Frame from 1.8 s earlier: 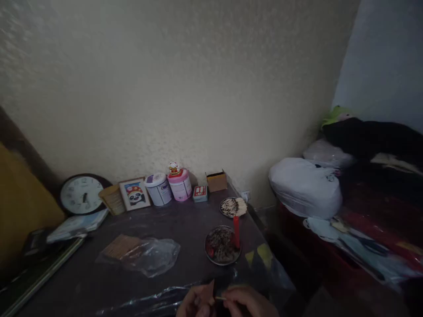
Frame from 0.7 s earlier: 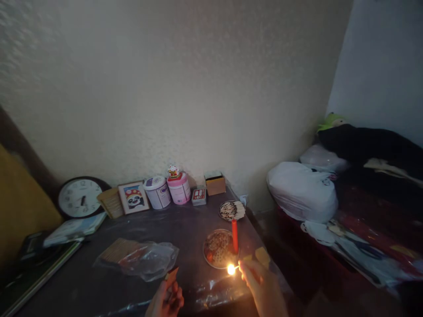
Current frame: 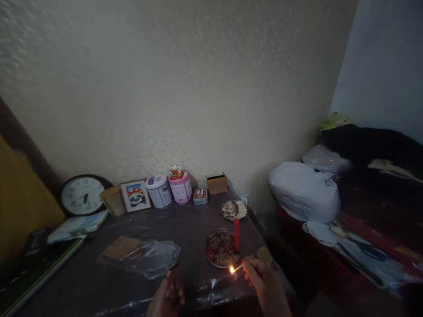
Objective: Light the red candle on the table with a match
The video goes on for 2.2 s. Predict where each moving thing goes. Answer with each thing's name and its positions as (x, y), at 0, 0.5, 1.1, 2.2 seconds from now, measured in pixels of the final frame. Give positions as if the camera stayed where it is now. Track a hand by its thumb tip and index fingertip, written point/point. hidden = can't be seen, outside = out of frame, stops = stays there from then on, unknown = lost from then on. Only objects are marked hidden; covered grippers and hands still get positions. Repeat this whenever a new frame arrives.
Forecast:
small brown matchbox: (172, 276) (169, 271) (165, 267) (170, 267)
wooden match: (237, 269) (232, 267) (222, 252) (215, 247)
left hand: (175, 274)/(174, 275) (169, 270)/(171, 272) (160, 269)/(166, 270) (164, 266)/(170, 271)
right hand: (243, 261)/(242, 273) (238, 262)/(235, 269) (229, 249)/(225, 249) (221, 244)/(220, 250)

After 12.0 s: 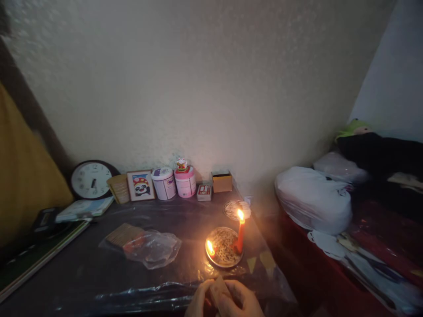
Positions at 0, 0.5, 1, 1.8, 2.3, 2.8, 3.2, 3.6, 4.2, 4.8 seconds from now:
small brown matchbox: hidden (221, 294) (217, 290) (219, 294) (221, 292) (225, 284) (221, 291) (222, 295) (218, 311) (227, 314)

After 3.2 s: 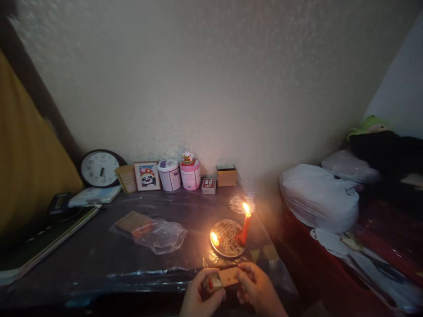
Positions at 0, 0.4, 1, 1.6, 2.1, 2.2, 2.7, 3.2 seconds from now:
small brown matchbox: (225, 278) (227, 282) (223, 296) (231, 299) (227, 297) (226, 297) (222, 295) (217, 294)
wooden match: hidden hidden hidden hidden (246, 272) (243, 276) (239, 279) (226, 292)
left hand: (223, 292)/(220, 275) (226, 299)/(223, 275) (229, 306)/(231, 287) (236, 311)/(236, 296) unknown
right hand: (233, 267)/(235, 271) (237, 273)/(234, 269) (229, 296)/(219, 302) (230, 279)/(230, 287) (243, 260)/(241, 270) (240, 261)/(239, 273) (236, 264)/(236, 276) (224, 279)/(225, 295)

